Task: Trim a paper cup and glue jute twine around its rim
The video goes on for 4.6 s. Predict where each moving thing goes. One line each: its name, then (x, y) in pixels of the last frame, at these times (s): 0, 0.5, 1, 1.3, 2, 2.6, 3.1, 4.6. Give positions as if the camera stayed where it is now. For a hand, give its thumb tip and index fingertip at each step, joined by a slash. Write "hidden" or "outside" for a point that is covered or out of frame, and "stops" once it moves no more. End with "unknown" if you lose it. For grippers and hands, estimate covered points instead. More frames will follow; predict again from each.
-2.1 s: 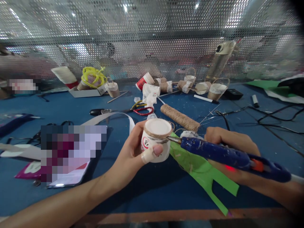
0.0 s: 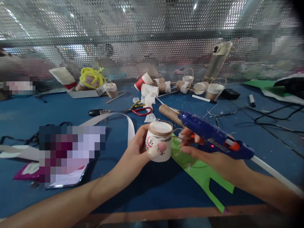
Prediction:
white printed paper cup: (159, 141) (159, 142) (160, 145) (162, 148) (166, 153) (167, 154) (170, 151) (155, 142)
blue hot glue gun: (213, 136) (220, 133) (218, 129) (218, 130) (218, 132) (215, 133) (217, 131) (224, 150)
jute twine strand: (179, 137) (180, 139) (181, 138) (182, 139) (184, 142) (185, 141) (187, 137) (174, 144)
left hand: (166, 143)/(163, 129) (163, 142)/(163, 128) (164, 143)/(166, 130) (164, 146)/(168, 132) (166, 150)/(175, 137) (166, 152)/(176, 139) (167, 146)/(175, 136) (150, 140)/(161, 123)
right hand: (182, 151)/(190, 141) (186, 139)/(197, 142) (186, 141)/(199, 142) (185, 141)/(200, 143) (186, 141)/(198, 143) (184, 142)/(193, 140) (185, 139)/(194, 141) (198, 149)/(206, 154)

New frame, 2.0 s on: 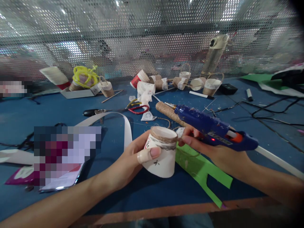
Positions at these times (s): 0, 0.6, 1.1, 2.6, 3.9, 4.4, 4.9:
white printed paper cup: (161, 152) (163, 153) (166, 149) (150, 141) (150, 137) (150, 138) (149, 141)
blue hot glue gun: (214, 128) (210, 129) (213, 127) (220, 146) (217, 151) (217, 151) (218, 149)
jute twine strand: (180, 139) (181, 138) (183, 134) (170, 142) stops
left hand: (161, 149)/(171, 135) (161, 150)/(172, 136) (162, 145)/(171, 134) (144, 139)/(156, 121) (156, 144)/(153, 123) (153, 142)/(154, 123) (149, 142)/(155, 125)
right hand: (182, 138)/(194, 140) (179, 139)/(189, 137) (181, 136)/(189, 138) (194, 147)/(202, 151) (195, 148)/(211, 154) (197, 147)/(211, 154) (196, 146)/(208, 153)

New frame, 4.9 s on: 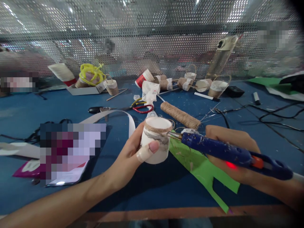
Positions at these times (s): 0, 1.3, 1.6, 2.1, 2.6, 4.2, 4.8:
white printed paper cup: (156, 140) (156, 138) (157, 138) (156, 138) (161, 140) (163, 144) (166, 148)
blue hot glue gun: (227, 152) (226, 150) (225, 153) (223, 139) (219, 138) (216, 123) (215, 124)
jute twine strand: (176, 142) (176, 142) (176, 142) (176, 142) (180, 141) (183, 137) (185, 137)
left hand: (156, 141)/(162, 125) (160, 141)/(163, 124) (163, 142)/(163, 124) (158, 140)/(162, 124) (169, 143)/(167, 127) (170, 146)/(169, 131) (173, 148)/(175, 133)
right hand: (204, 147)/(215, 155) (202, 148)/(217, 155) (202, 150)/(218, 157) (203, 141)/(214, 149) (186, 159)/(192, 134) (188, 136)/(200, 139) (189, 133)/(199, 139)

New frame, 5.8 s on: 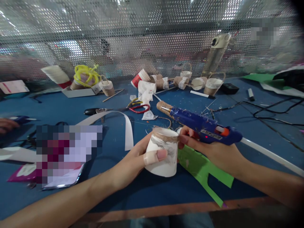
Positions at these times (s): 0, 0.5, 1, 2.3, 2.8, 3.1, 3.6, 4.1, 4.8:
white printed paper cup: (162, 152) (167, 147) (157, 143) (150, 136) (149, 136) (148, 136) (148, 137) stops
blue hot glue gun: (209, 124) (213, 124) (215, 141) (217, 154) (216, 154) (217, 152) (216, 149) (217, 148) (219, 153)
jute twine strand: (179, 134) (179, 132) (171, 136) (169, 142) stops
left hand: (168, 152)/(174, 137) (166, 144)/(170, 130) (163, 142)/(166, 128) (160, 143)/(153, 122) (159, 142)/(152, 123) (158, 141)/(154, 122) (157, 141)/(155, 122) (154, 142)/(155, 124) (155, 141)/(157, 125)

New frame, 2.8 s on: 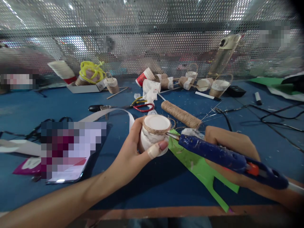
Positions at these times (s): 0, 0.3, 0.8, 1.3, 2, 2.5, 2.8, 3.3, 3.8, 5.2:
white printed paper cup: (155, 135) (154, 135) (155, 136) (155, 137) (156, 137) (156, 137) (159, 138) (162, 139) (164, 143) (170, 151)
blue hot glue gun: (224, 157) (225, 155) (224, 152) (225, 151) (227, 156) (222, 142) (232, 130) (227, 138) (227, 131) (220, 131)
jute twine strand: (175, 143) (175, 143) (175, 143) (175, 143) (175, 143) (175, 143) (175, 143) (184, 140) (185, 139) (188, 138)
left hand: (165, 141)/(159, 122) (164, 141)/(160, 121) (163, 141)/(161, 122) (160, 141)/(162, 123) (161, 141)/(163, 124) (159, 140)/(161, 124) (165, 141)/(166, 125) (173, 143)/(169, 128) (173, 148)/(171, 132) (177, 154)/(179, 137)
right hand: (203, 150)/(219, 157) (205, 149)/(220, 157) (205, 147)/(220, 154) (203, 146)/(219, 155) (207, 150)/(224, 156) (204, 142)/(214, 150) (197, 137)/(199, 135) (189, 146)/(196, 137) (190, 139)/(200, 139) (187, 140)/(197, 137)

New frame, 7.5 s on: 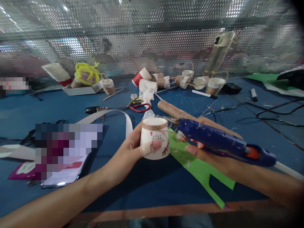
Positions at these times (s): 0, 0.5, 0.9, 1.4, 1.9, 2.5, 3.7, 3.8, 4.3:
blue hot glue gun: (220, 141) (221, 149) (220, 153) (222, 154) (222, 151) (221, 153) (222, 150) (222, 147) (226, 130)
jute twine strand: (173, 133) (170, 124) stops
left hand: (160, 141)/(163, 126) (155, 143)/(159, 124) (161, 144)/(158, 123) (161, 144)/(161, 123) (153, 143)/(159, 125) (158, 144)/(162, 127) (156, 145)/(160, 127) stops
right hand: (185, 149)/(199, 149) (195, 150)/(209, 153) (195, 149)/(213, 154) (196, 151)/(216, 154) (198, 147)/(214, 154) (198, 149)/(217, 155) (198, 146)/(216, 153) (199, 144)/(216, 152) (201, 131)/(212, 143)

